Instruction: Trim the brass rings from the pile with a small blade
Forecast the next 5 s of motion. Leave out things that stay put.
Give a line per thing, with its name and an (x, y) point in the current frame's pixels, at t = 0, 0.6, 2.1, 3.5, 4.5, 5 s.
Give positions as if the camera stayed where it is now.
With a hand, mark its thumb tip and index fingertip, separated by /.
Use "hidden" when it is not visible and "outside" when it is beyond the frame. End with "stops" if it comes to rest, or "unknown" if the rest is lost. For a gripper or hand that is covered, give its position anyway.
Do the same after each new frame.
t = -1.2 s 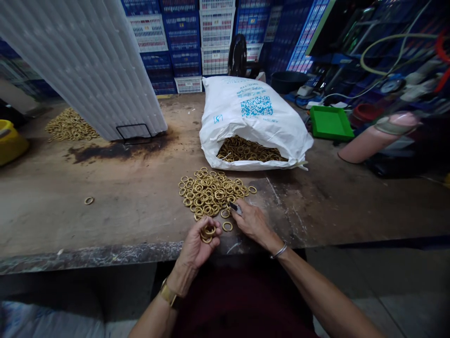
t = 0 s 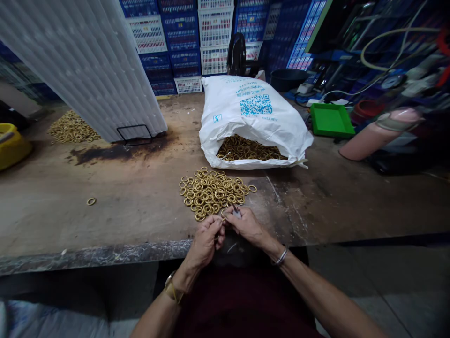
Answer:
small trimming blade: (236, 212) (229, 222) (236, 214) (232, 225) (237, 199) (246, 200)
left hand: (222, 219)/(223, 225) (219, 218)/(219, 225) (223, 220)/(224, 223) (224, 224)/(223, 233) (220, 220)/(220, 223) (228, 216)/(229, 206)
right hand: (224, 214)/(225, 218) (229, 227)/(228, 230) (225, 215)/(227, 218) (229, 228)/(230, 233) (236, 200)/(234, 201) (236, 207)/(239, 209)

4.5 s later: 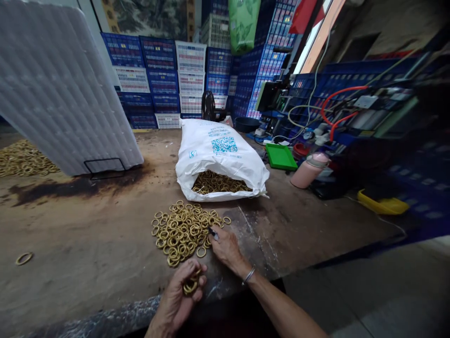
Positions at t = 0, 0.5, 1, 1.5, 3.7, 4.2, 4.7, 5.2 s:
small trimming blade: (213, 234) (221, 235) (214, 241) (215, 243) (225, 230) (202, 250) (204, 248) (213, 241)
bunch of brass rings: (191, 283) hidden hidden hidden (188, 281) (183, 287) hidden hidden
left hand: (195, 263)/(196, 265) (204, 256)/(205, 244) (204, 257)/(204, 258) (205, 259)/(204, 264) (192, 259)/(189, 268) (187, 259)/(188, 264) unknown
right hand: (213, 235)/(210, 236) (211, 244)/(215, 246) (206, 248)/(209, 251) (203, 250)/(206, 253) (221, 234)/(221, 227) (203, 255)/(202, 246) (207, 254)/(201, 243) (211, 239)/(208, 236)

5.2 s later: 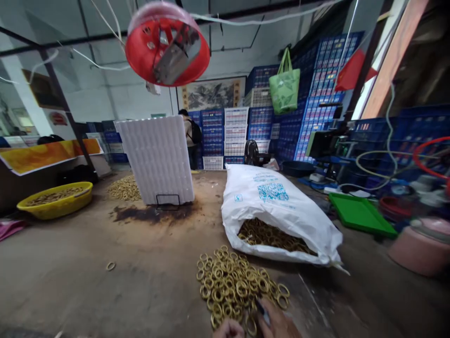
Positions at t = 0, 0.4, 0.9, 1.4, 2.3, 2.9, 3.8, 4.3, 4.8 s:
small trimming blade: (263, 313) (279, 304) (278, 307) (273, 324) (268, 328) outside (261, 319) (262, 321) (255, 316)
brass ring: (252, 321) (252, 321) (255, 323) (254, 328) (252, 331) (250, 337) hidden hidden hidden
left hand: (238, 310)/(235, 318) (250, 312)/(248, 305) (254, 318)/(250, 307) (253, 327)/(252, 333) (252, 333)/outside (254, 334)/outside unknown
right hand: (261, 309)/(255, 302) (266, 302)/(267, 306) (265, 317)/(267, 320) (259, 323)/(261, 330) (259, 330)/outside outside (258, 325)/(260, 324) (260, 324)/(261, 326) (262, 329)/(259, 320)

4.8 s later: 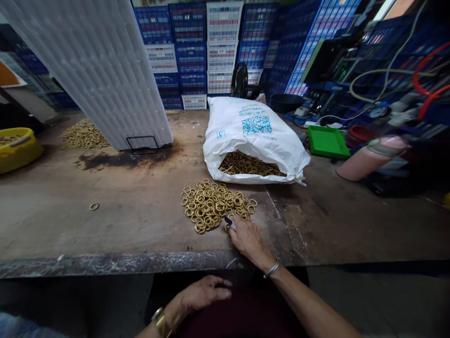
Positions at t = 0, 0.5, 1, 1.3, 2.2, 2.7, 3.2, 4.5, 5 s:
small trimming blade: (230, 223) (238, 231) (239, 226) (238, 224) (229, 237) (232, 225) (231, 220) (235, 220) (228, 235)
brass ring: hidden (230, 233) (227, 233) (227, 233) (222, 233) (229, 236) (217, 241) hidden hidden
right hand: (235, 229)/(233, 224) (235, 231)/(234, 230) (229, 228)/(231, 234) (229, 229)/(230, 233) (231, 241)/(229, 243) (236, 231)/(232, 230) (235, 224)/(233, 221) (225, 224)/(226, 227) (229, 240)/(228, 243)

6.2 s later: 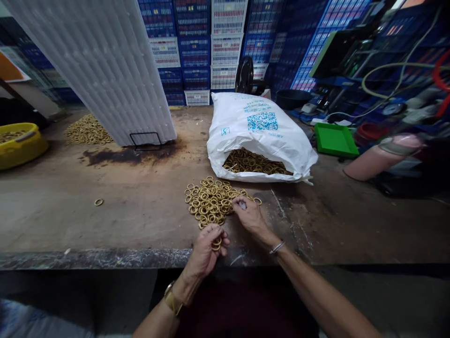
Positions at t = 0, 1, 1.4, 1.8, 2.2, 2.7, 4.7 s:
small trimming blade: (241, 204) (241, 218) (241, 218) (238, 220) (241, 220) (230, 235) hidden
left hand: (221, 227)/(221, 232) (227, 231)/(225, 227) (228, 233)/(229, 234) (230, 232)/(228, 235) (228, 231)/(226, 235) (226, 230)/(223, 237) unknown
right hand: (233, 204)/(233, 207) (230, 225)/(229, 223) (229, 223)/(229, 226) (228, 225)/(230, 229) (233, 226)/(232, 229) (233, 237)/(230, 239) (238, 227)/(239, 232)

